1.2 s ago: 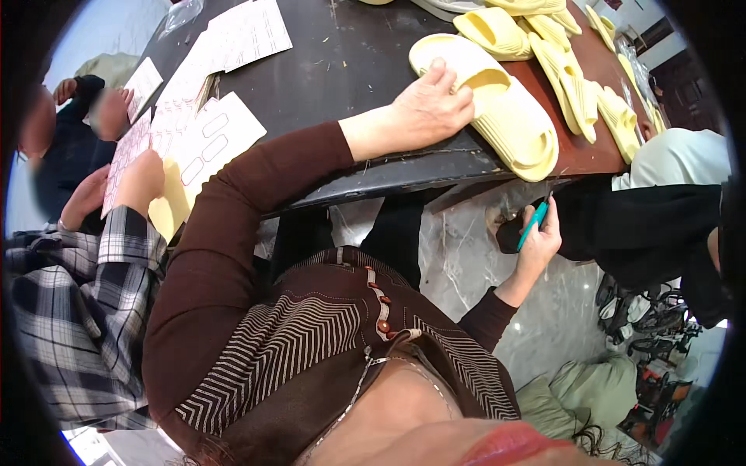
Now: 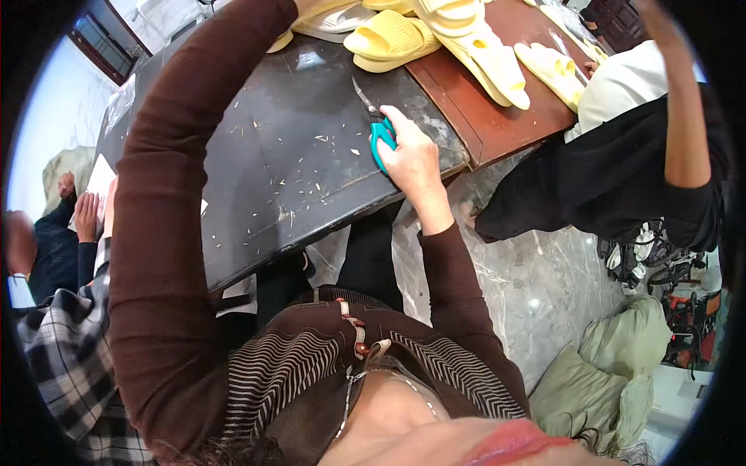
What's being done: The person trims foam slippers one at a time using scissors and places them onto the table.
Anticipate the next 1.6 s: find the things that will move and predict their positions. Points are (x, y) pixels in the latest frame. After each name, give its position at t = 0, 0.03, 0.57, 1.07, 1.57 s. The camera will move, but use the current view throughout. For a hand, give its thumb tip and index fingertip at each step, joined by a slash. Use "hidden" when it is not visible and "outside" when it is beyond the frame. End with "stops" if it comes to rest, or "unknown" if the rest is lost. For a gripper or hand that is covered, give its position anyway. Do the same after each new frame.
teal-handled scissors: (378, 126) (377, 128) (362, 126) (392, 128) (403, 132)
yellow foam slipper: (317, 9) (315, 10) (467, 22) (454, 58) hidden
left hand: outside outside (434, 7)/outside (434, 59)/(439, 50) unknown
right hand: (377, 135)/(384, 108) (377, 136)/(383, 109) (373, 138)/(374, 110) (387, 134)/(390, 109) (397, 132)/(403, 107)

